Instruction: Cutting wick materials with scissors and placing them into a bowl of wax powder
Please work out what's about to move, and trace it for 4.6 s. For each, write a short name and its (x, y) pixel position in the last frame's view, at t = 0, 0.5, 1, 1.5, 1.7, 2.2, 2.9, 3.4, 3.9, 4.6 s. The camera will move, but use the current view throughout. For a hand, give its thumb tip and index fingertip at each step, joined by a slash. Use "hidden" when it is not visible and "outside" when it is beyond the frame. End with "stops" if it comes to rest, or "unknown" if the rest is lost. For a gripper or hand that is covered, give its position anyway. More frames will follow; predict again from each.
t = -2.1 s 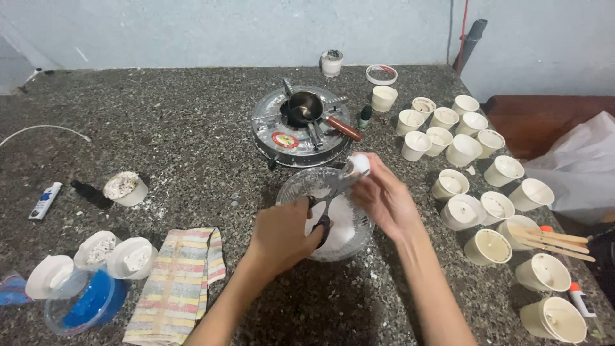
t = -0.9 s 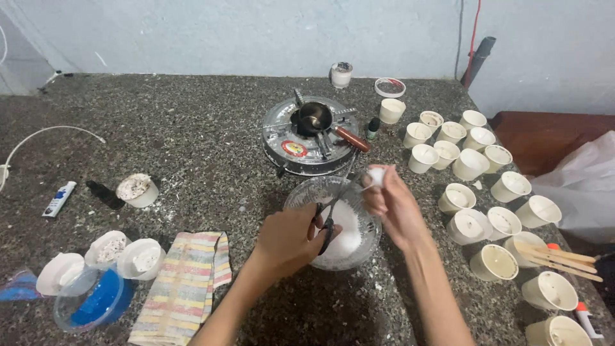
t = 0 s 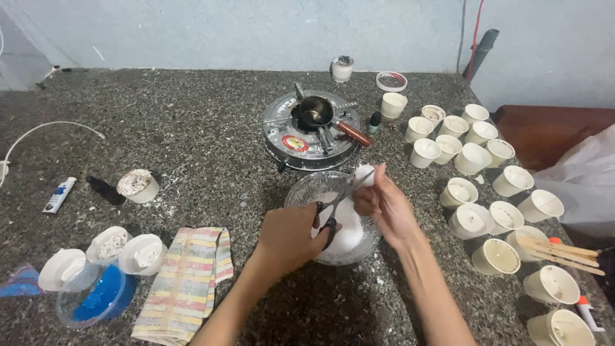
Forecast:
black-handled scissors: (337, 201) (338, 200) (338, 200) (340, 204) (337, 204) (336, 200) (336, 199) (335, 199) (332, 188) (346, 201)
small white candle with wick: (365, 175) (367, 174) (371, 172) (372, 169) (370, 171) (370, 170) (367, 172) (365, 174) (376, 162) (372, 167)
left hand: (328, 226)/(314, 227) (329, 225)/(317, 226) (327, 221)/(319, 218) (331, 223)/(331, 242) (330, 227)/(323, 233) (327, 223)/(317, 219) (324, 224)/(315, 220) (322, 220)/(315, 215) (330, 213)/(327, 214) (344, 231)/(328, 218)
right hand: (384, 168)/(363, 178) (384, 166)/(365, 173) (388, 162)/(368, 163) (383, 165)/(374, 161) (378, 168)/(370, 164) (388, 161)/(369, 161) (383, 161)/(368, 165) (380, 162)/(369, 166) (380, 164)/(367, 158) (382, 167)/(361, 162)

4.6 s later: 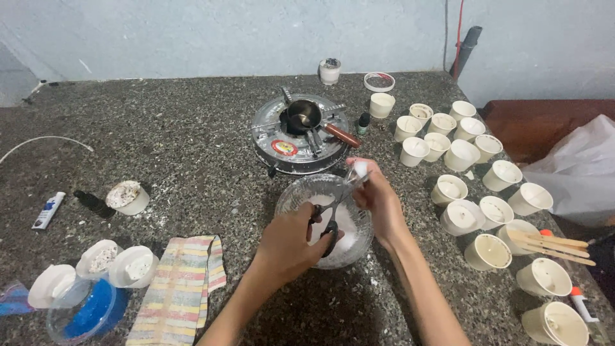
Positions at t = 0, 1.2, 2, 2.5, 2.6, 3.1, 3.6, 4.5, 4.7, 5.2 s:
black-handled scissors: (335, 204) (327, 190) (341, 205) (349, 234) (348, 228) (330, 202) (332, 205) (328, 201) stops
small white candle with wick: (359, 169) (340, 180) (361, 166) (361, 167) (361, 167) (369, 165) (368, 163) (354, 171) (350, 175) (354, 168)
left hand: (335, 234)/(318, 221) (325, 222)/(318, 226) (324, 218)/(330, 222) (330, 244)/(326, 229) (331, 244)/(323, 228) (324, 230)/(311, 224) (327, 231)/(312, 225) (324, 231)/(310, 218) (323, 231)/(312, 221) (320, 225)/(307, 218)
right hand: (369, 168)/(348, 165) (344, 178)/(338, 181) (372, 164)/(357, 164) (368, 165)/(363, 171) (364, 166)/(365, 169) (382, 160)/(366, 165) (373, 162)/(361, 160) (361, 168)/(354, 168) (357, 171)/(351, 172) (358, 170)/(353, 161)

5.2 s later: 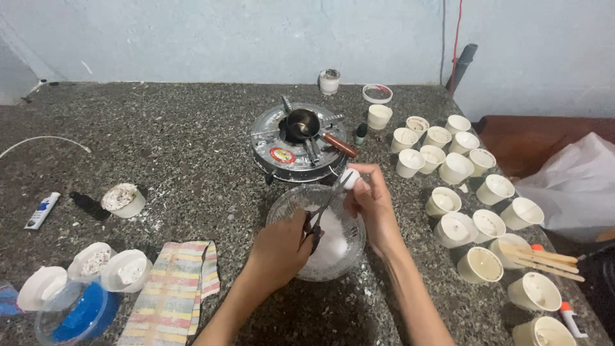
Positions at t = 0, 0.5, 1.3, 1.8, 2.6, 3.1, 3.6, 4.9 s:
black-handled scissors: (324, 206) (326, 208) (326, 211) (325, 217) (324, 214) (326, 213) (326, 218) (323, 214)
left hand: (316, 234)/(303, 226) (321, 237)/(308, 230) (323, 239)/(309, 232) (322, 240)/(311, 238) stops
right hand: (355, 180)/(350, 172) (360, 179)/(350, 169) (357, 182)/(349, 181) (350, 183)/(349, 172) (346, 185)/(343, 176) (360, 177)/(349, 168) (356, 179)/(343, 177) (343, 191)/(342, 174)

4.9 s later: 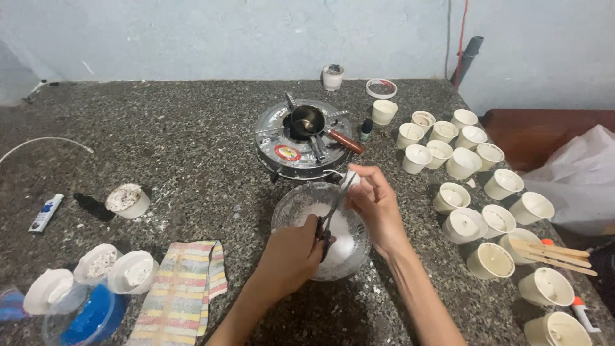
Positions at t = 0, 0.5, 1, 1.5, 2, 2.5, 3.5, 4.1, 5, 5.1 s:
black-handled scissors: (331, 212) (332, 211) (330, 209) (331, 210) (328, 207) (333, 194) (325, 198) (337, 216) stops
small white candle with wick: (351, 180) (355, 178) (355, 179) (353, 181) (349, 180) (354, 180) (364, 184) (372, 178) (367, 183) (367, 182)
left hand: (324, 241)/(315, 236) (328, 239)/(314, 228) (325, 237)/(315, 230) (324, 235)/(313, 226) (325, 235)/(311, 229) (335, 231)/(318, 208) (326, 222)/(319, 227) (328, 243)/(312, 235) (331, 244)/(313, 229) (331, 243)/(314, 230)
right hand: (351, 188)/(350, 171) (363, 179)/(357, 161) (359, 178)/(350, 173) (359, 181)/(342, 176) (348, 193)/(350, 161) (358, 180)/(353, 162) (386, 169)/(347, 174) (388, 170)/(369, 166) (375, 174)/(367, 182) (374, 174)/(369, 184)

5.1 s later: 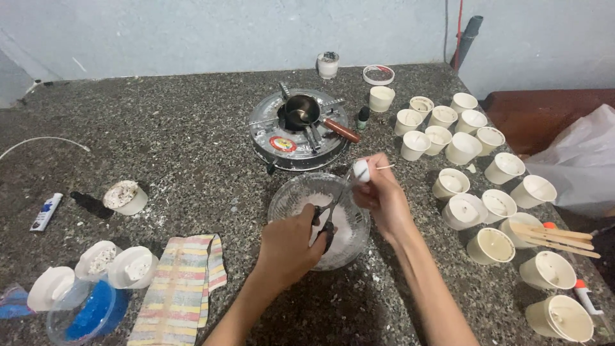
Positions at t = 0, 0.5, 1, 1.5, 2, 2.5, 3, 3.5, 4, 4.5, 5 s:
black-handled scissors: (333, 205) (331, 202) (330, 201) (331, 201) (329, 202) (331, 202) (332, 204) (331, 204) (321, 193) (320, 192) (332, 200)
small white candle with wick: (361, 170) (357, 170) (358, 167) (357, 167) (356, 166) (359, 167) (361, 168) (356, 170) (344, 176) (359, 168) (358, 169)
clear bowl of wax powder: (319, 220) (319, 220) (319, 220) (319, 220) (319, 220) (319, 220) (319, 220) (319, 220) (319, 222) (334, 213) (333, 213)
left hand: (328, 232)/(311, 220) (327, 233)/(307, 213) (324, 229)/(308, 216) (327, 232)/(310, 215) (325, 231)/(311, 220) (328, 234)/(311, 219) (325, 232)/(316, 229) (325, 232)/(316, 227) (317, 221)/(308, 219) (325, 217)/(310, 218) (328, 230)/(308, 224)
right hand: (368, 161)/(364, 171) (364, 168)/(362, 170) (367, 159)/(352, 159) (368, 160)/(350, 160) (368, 160)/(347, 160) (375, 160)/(344, 156) (371, 160)/(354, 161) (371, 162)/(359, 174) (354, 169)/(342, 177) (367, 162)/(354, 162) (371, 160)/(351, 186)

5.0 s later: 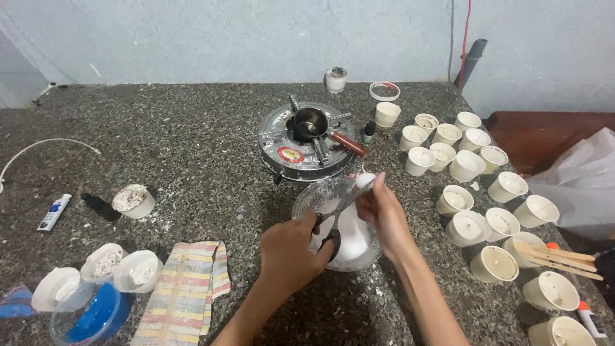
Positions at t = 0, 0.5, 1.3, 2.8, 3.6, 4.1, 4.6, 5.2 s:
left hand: (333, 241)/(314, 234) (335, 245)/(316, 238) (335, 243)/(320, 236) (329, 242)/(314, 236) (323, 240)/(312, 232) (325, 239)/(312, 242) (332, 240)/(315, 247) (330, 240)/(313, 249)
right hand: (379, 173)/(358, 198) (379, 180)/(364, 173) (374, 179)/(363, 179) (380, 177)/(362, 179) (375, 177)/(371, 183) (376, 178)/(376, 187) (374, 180)/(375, 185) (364, 183)/(370, 175)

